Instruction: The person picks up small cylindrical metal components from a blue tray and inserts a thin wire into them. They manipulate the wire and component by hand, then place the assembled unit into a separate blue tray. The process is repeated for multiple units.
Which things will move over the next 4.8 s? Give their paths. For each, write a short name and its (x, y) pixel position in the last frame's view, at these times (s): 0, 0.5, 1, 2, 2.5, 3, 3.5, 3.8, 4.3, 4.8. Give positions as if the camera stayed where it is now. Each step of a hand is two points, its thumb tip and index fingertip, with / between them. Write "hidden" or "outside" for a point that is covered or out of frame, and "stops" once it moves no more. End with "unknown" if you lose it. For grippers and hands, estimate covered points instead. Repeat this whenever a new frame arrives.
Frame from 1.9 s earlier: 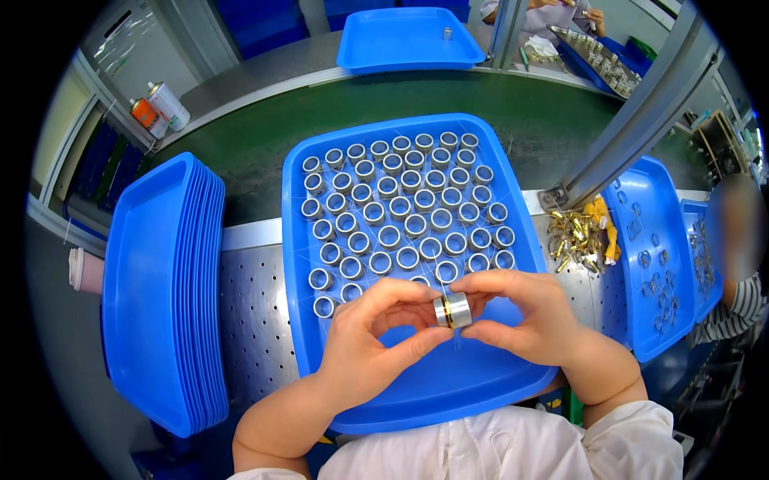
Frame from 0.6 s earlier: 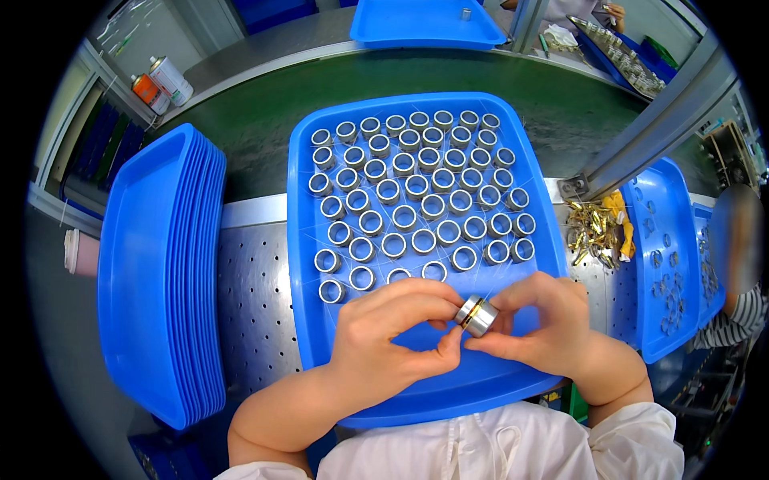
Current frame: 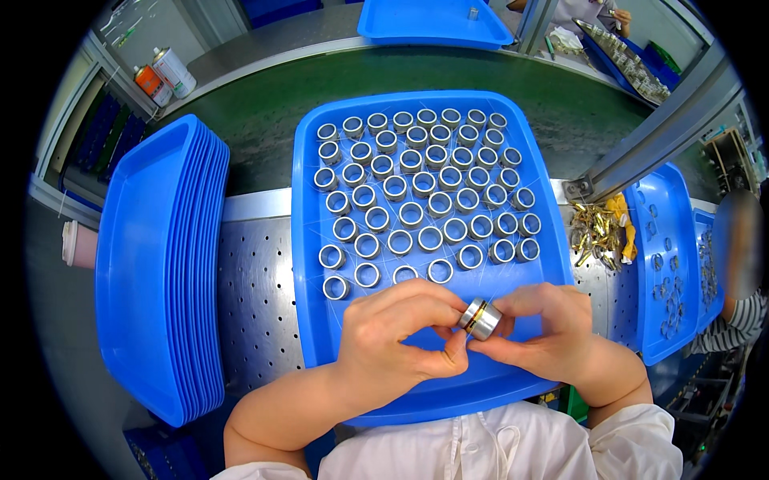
silver metal cylinder with brass band and thin wire: (481, 319) (477, 310) (470, 314) (473, 304) (471, 313) (476, 307) stops
right hand: (472, 343)/(497, 315) (478, 330)/(492, 298) (479, 333)/(483, 304) (478, 328)/(489, 296) (473, 335)/(487, 305) (475, 334)/(493, 298) (473, 333)/(487, 304) stops

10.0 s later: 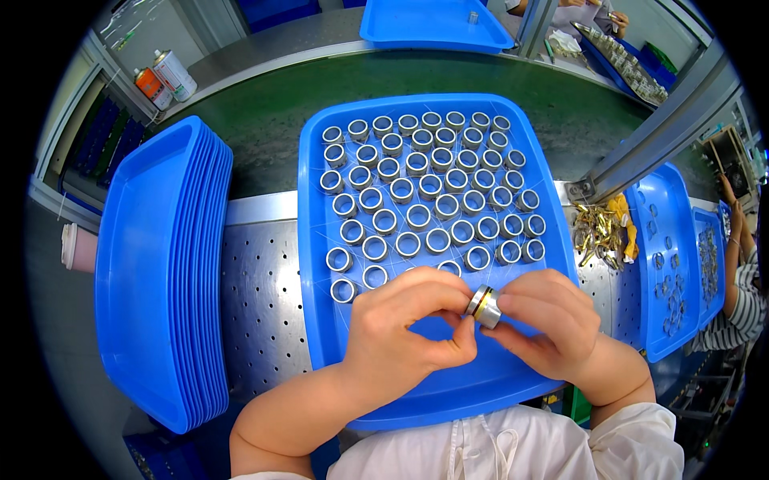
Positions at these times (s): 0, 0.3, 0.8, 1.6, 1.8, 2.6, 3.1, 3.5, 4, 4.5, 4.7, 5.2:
silver metal cylinder with brass band and thin wire: (484, 307) (486, 306) (491, 304) (499, 299) (494, 307) (494, 330) (492, 337) (492, 335) (492, 327) (493, 315) (501, 303) (491, 313)
left hand: (466, 322)/(468, 305) (464, 322)/(465, 307) (470, 320)/(474, 303) (470, 324)/(477, 294) (475, 340)/(481, 283) (476, 360)/(488, 308) (476, 366)/(485, 316) (473, 365)/(482, 312) (472, 359)/(481, 307) (471, 345)/(479, 299) (464, 334)/(473, 301) (465, 332)/(469, 312)
right hand: (488, 329)/(499, 299) (499, 330)/(493, 307) (485, 334)/(508, 295) (497, 321)/(512, 284) (496, 324)/(507, 289) (497, 345)/(505, 307) (495, 348)/(506, 317) (496, 349)/(506, 314) (493, 345)/(502, 308) (497, 342)/(503, 299) (500, 326)/(509, 290) (491, 330)/(508, 299)

